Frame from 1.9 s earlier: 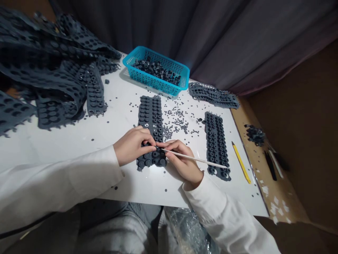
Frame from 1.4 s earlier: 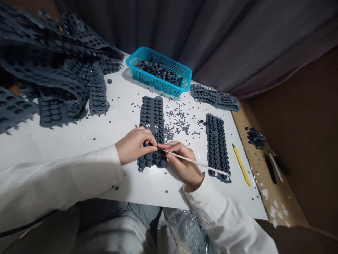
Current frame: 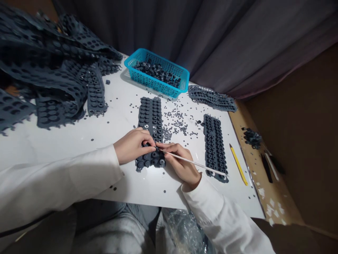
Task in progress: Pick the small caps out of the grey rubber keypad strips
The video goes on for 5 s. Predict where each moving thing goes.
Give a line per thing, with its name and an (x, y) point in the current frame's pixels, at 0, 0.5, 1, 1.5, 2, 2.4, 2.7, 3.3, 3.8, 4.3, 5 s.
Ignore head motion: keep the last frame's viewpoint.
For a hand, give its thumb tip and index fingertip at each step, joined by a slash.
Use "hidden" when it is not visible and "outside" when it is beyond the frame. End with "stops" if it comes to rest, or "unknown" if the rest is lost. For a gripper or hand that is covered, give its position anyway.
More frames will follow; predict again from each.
white craft knife: (193, 162) (193, 166) (192, 169) (191, 169) (199, 159) (200, 162) (197, 165) (195, 172) (195, 172) (192, 178) (192, 174)
left hand: (156, 148)/(154, 149) (155, 148)/(153, 150) (156, 148)/(153, 150) (156, 148)/(154, 150) (154, 153)/(154, 149) (153, 152)/(152, 152) (153, 158)/(155, 155) (155, 156)/(154, 156) stops
right hand: (165, 155)/(164, 154) (165, 156)/(163, 156) (164, 156)/(163, 158) (166, 152)/(163, 154) (171, 149)/(171, 150) (170, 153)/(169, 154) (166, 162)/(166, 163) (164, 164)/(164, 163) stops

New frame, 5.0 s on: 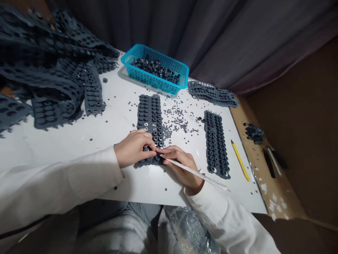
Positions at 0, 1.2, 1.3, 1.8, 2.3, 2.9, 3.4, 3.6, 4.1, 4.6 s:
white craft knife: (194, 171) (194, 173) (192, 174) (186, 191) (201, 159) (198, 158) (190, 144) (191, 142) (192, 144) (189, 146)
left hand: (156, 152)/(155, 153) (156, 152)/(155, 153) (156, 152)/(155, 154) (155, 152)/(154, 153) (155, 156)/(155, 154) (154, 145)/(152, 146) (153, 134)/(155, 130) (154, 133)/(156, 132) (154, 133)/(155, 133) (154, 132)/(153, 134)
right hand: (165, 162)/(163, 161) (165, 162)/(163, 162) (164, 162)/(163, 163) (162, 162)/(157, 162) (175, 147)/(175, 146) (168, 149)/(171, 145) (162, 136)/(164, 137) (163, 135)/(165, 136) (163, 136)/(165, 137) (161, 138)/(163, 139)

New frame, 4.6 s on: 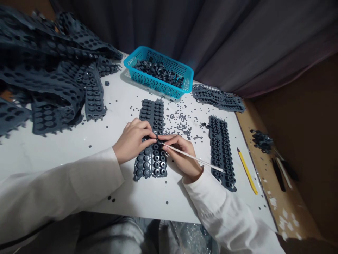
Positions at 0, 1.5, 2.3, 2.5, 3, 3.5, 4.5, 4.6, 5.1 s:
white craft knife: (193, 157) (205, 150) (209, 147) (209, 147) (201, 143) (180, 137) (181, 128) (176, 128) (177, 144)
left hand: (156, 139)/(155, 140) (153, 143)/(159, 141) (155, 174)/(150, 178) (151, 179)/(150, 181) (141, 208)/(150, 196) (135, 202)/(148, 196) stops
right hand: (163, 146)/(165, 147) (180, 133)/(181, 136) (186, 131)/(185, 134) (185, 131)/(184, 135) (173, 132)/(174, 133) (160, 128)/(159, 128) (164, 120)/(163, 121) (161, 123)/(161, 125) (158, 126)/(156, 128)

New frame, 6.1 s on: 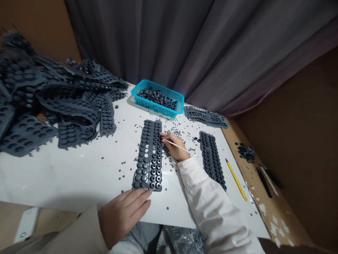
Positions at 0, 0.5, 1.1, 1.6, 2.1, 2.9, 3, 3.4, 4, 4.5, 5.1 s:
white craft knife: (178, 146) (180, 143) (177, 144) (176, 135) (176, 141) (176, 140) (174, 139) (178, 130) (182, 129) (179, 133) (178, 140)
right hand: (164, 140)/(163, 142) (167, 134)/(165, 134) (163, 136)/(161, 138) (164, 131)/(163, 132) (163, 132)/(162, 133) (163, 130)/(163, 131) (164, 129)/(164, 128) (166, 126)/(166, 129) (170, 122)/(170, 123) (164, 132)/(164, 133) (162, 137)/(162, 138)

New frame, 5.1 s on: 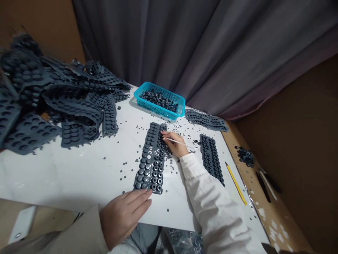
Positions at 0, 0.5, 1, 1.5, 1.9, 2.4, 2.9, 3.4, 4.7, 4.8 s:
white craft knife: (179, 143) (179, 138) (177, 145) (177, 137) (176, 142) (177, 133) (179, 130) (178, 133) (175, 225) (174, 227)
left hand: (136, 208)/(152, 202) (134, 209)/(152, 202) (136, 208)/(152, 202) (136, 208)/(152, 202) (137, 208)/(153, 201) (138, 209)/(152, 202) (136, 209)/(152, 202) (139, 209)/(153, 202) (132, 211)/(144, 204) (132, 210)/(144, 202)
right hand: (163, 138)/(163, 140) (167, 132)/(166, 133) (163, 138)/(162, 140) (164, 134)/(164, 135) (164, 131)/(162, 134) (164, 131)/(163, 132) (167, 125)/(166, 126) (165, 127)/(164, 129) (148, 204)/(145, 204) (149, 203)/(144, 202)

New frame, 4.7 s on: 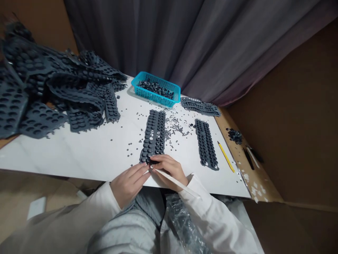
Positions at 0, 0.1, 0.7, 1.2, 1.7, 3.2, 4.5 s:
white craft knife: (177, 183) (176, 185) (173, 197) (176, 185) (172, 200) (176, 166) (169, 167)
right hand: (154, 172)/(151, 171) (154, 171)/(150, 171) (152, 168)/(151, 167) (153, 170)/(152, 169) (152, 167)/(150, 168) (154, 157)/(152, 157) (156, 146)/(153, 146)

